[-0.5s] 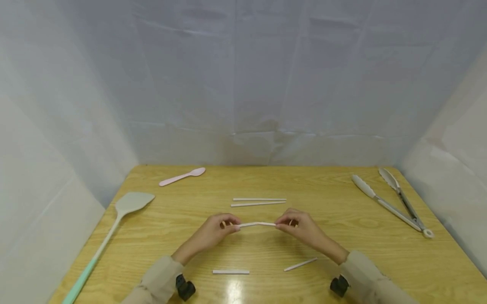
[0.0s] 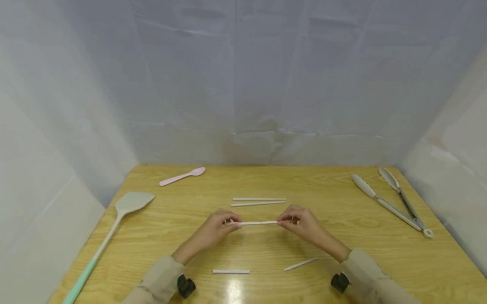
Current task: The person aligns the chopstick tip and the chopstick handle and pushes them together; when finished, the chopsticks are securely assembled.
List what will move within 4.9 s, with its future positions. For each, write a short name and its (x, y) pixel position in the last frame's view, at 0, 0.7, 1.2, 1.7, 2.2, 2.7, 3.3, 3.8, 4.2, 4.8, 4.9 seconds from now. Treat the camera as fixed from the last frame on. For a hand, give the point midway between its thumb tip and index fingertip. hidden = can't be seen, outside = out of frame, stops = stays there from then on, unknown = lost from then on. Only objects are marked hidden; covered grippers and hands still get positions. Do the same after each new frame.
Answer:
pale pink chopstick handle: (241, 224) (241, 220) (242, 216) (240, 214) (239, 214) (240, 210) (240, 212) (245, 220) stops
pale pink chopstick tip: (275, 222) (275, 221) (274, 217) (272, 215) (271, 216) (273, 212) (274, 211) (277, 215) (275, 219) stops
left hand: (236, 221) (237, 218) (236, 215) (233, 213) (232, 213) (234, 209) (229, 213) (232, 219) stops
right hand: (270, 221) (268, 219) (270, 217) (268, 215) (266, 215) (268, 212) (274, 210) (278, 213) (277, 216) stops

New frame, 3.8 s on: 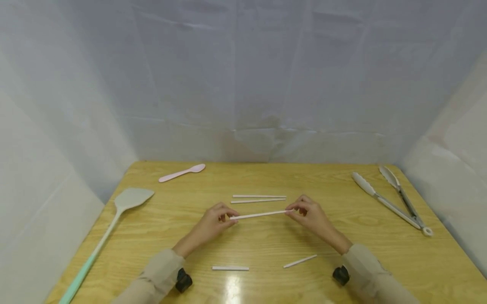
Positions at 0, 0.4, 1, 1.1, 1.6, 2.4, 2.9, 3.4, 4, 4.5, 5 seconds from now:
left hand: (232, 216) (232, 217) (231, 218) (231, 218) (231, 218) (231, 216) (231, 216) (230, 214) (232, 214) (229, 223) (225, 240)
right hand: (279, 210) (277, 214) (274, 214) (274, 214) (274, 215) (274, 215) (274, 216) (275, 214) (276, 214) (279, 223) (290, 241)

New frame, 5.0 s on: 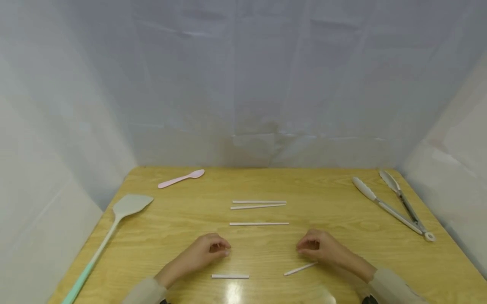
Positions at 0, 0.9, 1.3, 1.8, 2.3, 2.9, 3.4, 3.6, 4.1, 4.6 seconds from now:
pale pink chopstick handle: (231, 276) (231, 277) (231, 275) (236, 260) (245, 244) (247, 240) (247, 237) (247, 234) (247, 227) (247, 229)
pale pink chopstick tip: (301, 269) (301, 268) (301, 268) (294, 259) (285, 239) (284, 238) (283, 236) (282, 233) (282, 227) (281, 229)
left hand: (225, 247) (226, 270) (224, 271) (230, 258) (240, 242) (241, 238) (239, 235) (238, 233) (239, 226) (240, 228)
right hand: (290, 247) (293, 263) (293, 265) (288, 256) (279, 239) (278, 238) (279, 234) (279, 232) (274, 226) (274, 227)

